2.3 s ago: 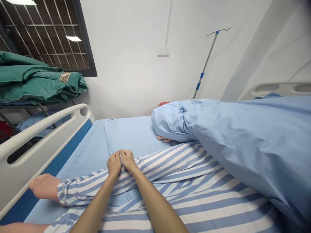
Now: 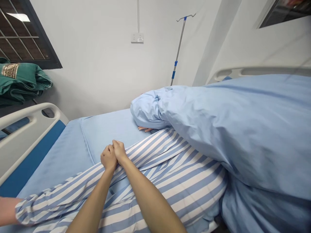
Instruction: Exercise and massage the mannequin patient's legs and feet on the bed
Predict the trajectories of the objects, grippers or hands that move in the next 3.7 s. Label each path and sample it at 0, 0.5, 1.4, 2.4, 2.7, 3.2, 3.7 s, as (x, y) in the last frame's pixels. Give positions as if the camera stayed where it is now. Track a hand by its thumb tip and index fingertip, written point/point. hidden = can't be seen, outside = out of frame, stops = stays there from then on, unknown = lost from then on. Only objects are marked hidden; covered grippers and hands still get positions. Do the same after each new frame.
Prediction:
right hand: (113, 141)/(116, 147) (110, 143)/(112, 149) (124, 135)/(125, 142) (126, 138)/(126, 144) (132, 132)/(131, 140) (134, 132)/(134, 139) (136, 134)/(137, 140)

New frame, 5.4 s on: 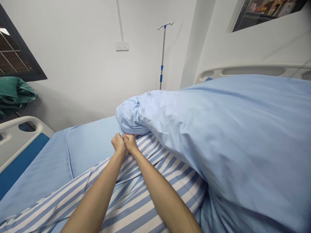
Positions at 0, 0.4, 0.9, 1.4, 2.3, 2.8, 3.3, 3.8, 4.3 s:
left hand: (118, 136)/(124, 138) (127, 139)/(130, 142) (131, 135)/(135, 139) (134, 134)/(137, 138) (120, 145)/(119, 151) unknown
right hand: (123, 134)/(124, 143) (125, 133)/(125, 141) (135, 129)/(132, 137) (139, 129)/(138, 136) (141, 130)/(139, 136) (139, 132)/(139, 137) (134, 135)/(134, 139) (12, 197)/(13, 210) (10, 200)/(11, 213)

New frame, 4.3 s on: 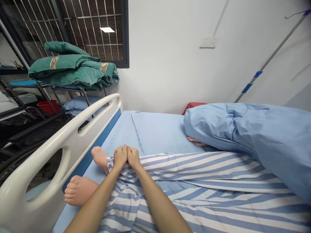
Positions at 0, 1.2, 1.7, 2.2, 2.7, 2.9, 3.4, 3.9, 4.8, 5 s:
left hand: (126, 145)/(128, 152) (133, 149)/(135, 152) (138, 147)/(140, 152) (140, 148)/(141, 153) (146, 142)/(147, 147) (148, 145)/(149, 151) (155, 142)/(155, 148) (160, 144)/(161, 151) (170, 145)/(172, 151) (175, 144)/(176, 150)
right hand: (128, 146)/(127, 154) (136, 145)/(135, 154) (143, 141)/(142, 150) (143, 141)/(141, 150) (151, 141)/(149, 150) (151, 140)/(150, 148) (160, 142)/(157, 151) (165, 139)/(163, 147) (176, 142)/(176, 150) (182, 143)/(181, 150)

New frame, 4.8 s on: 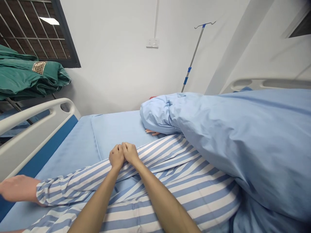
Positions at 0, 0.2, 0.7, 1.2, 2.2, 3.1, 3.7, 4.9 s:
left hand: (119, 146)/(122, 151) (124, 143)/(126, 149) (130, 144)/(132, 147) (137, 136)/(140, 142) (144, 134)/(148, 140) (155, 134)/(157, 141) (162, 132)/(165, 137) (108, 163)/(108, 168)
right hand: (122, 141)/(122, 150) (126, 141)/(126, 149) (130, 140)/(133, 146) (140, 136)/(139, 143) (146, 132)/(147, 138) (160, 126)/(158, 132) (167, 126)/(166, 131) (167, 131)/(165, 136)

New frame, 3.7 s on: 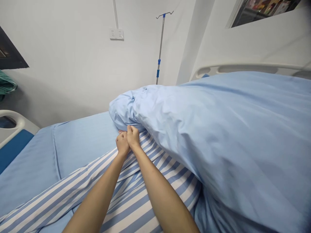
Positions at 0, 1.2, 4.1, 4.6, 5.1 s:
left hand: (126, 133)/(130, 139) (50, 192)/(54, 197) outside outside outside

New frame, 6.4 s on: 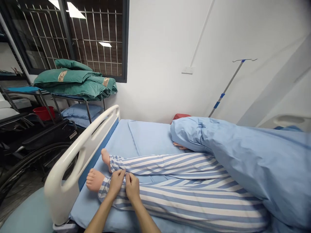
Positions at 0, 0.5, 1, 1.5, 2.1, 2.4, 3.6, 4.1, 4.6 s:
left hand: (125, 170)/(124, 178) (125, 174)/(125, 180) (124, 171)/(123, 177) (126, 168)/(124, 175) (126, 170)/(126, 176) (126, 170)/(126, 176) (130, 173)/(130, 180) (136, 168)/(135, 175) (138, 174)/(138, 179)
right hand: (127, 173)/(126, 183) (128, 173)/(124, 181) (125, 171)/(120, 178) (127, 169)/(122, 175) (129, 168)/(124, 176) (130, 173)/(125, 180) (135, 170)/(131, 178) (140, 172)/(134, 178) (140, 171)/(136, 179)

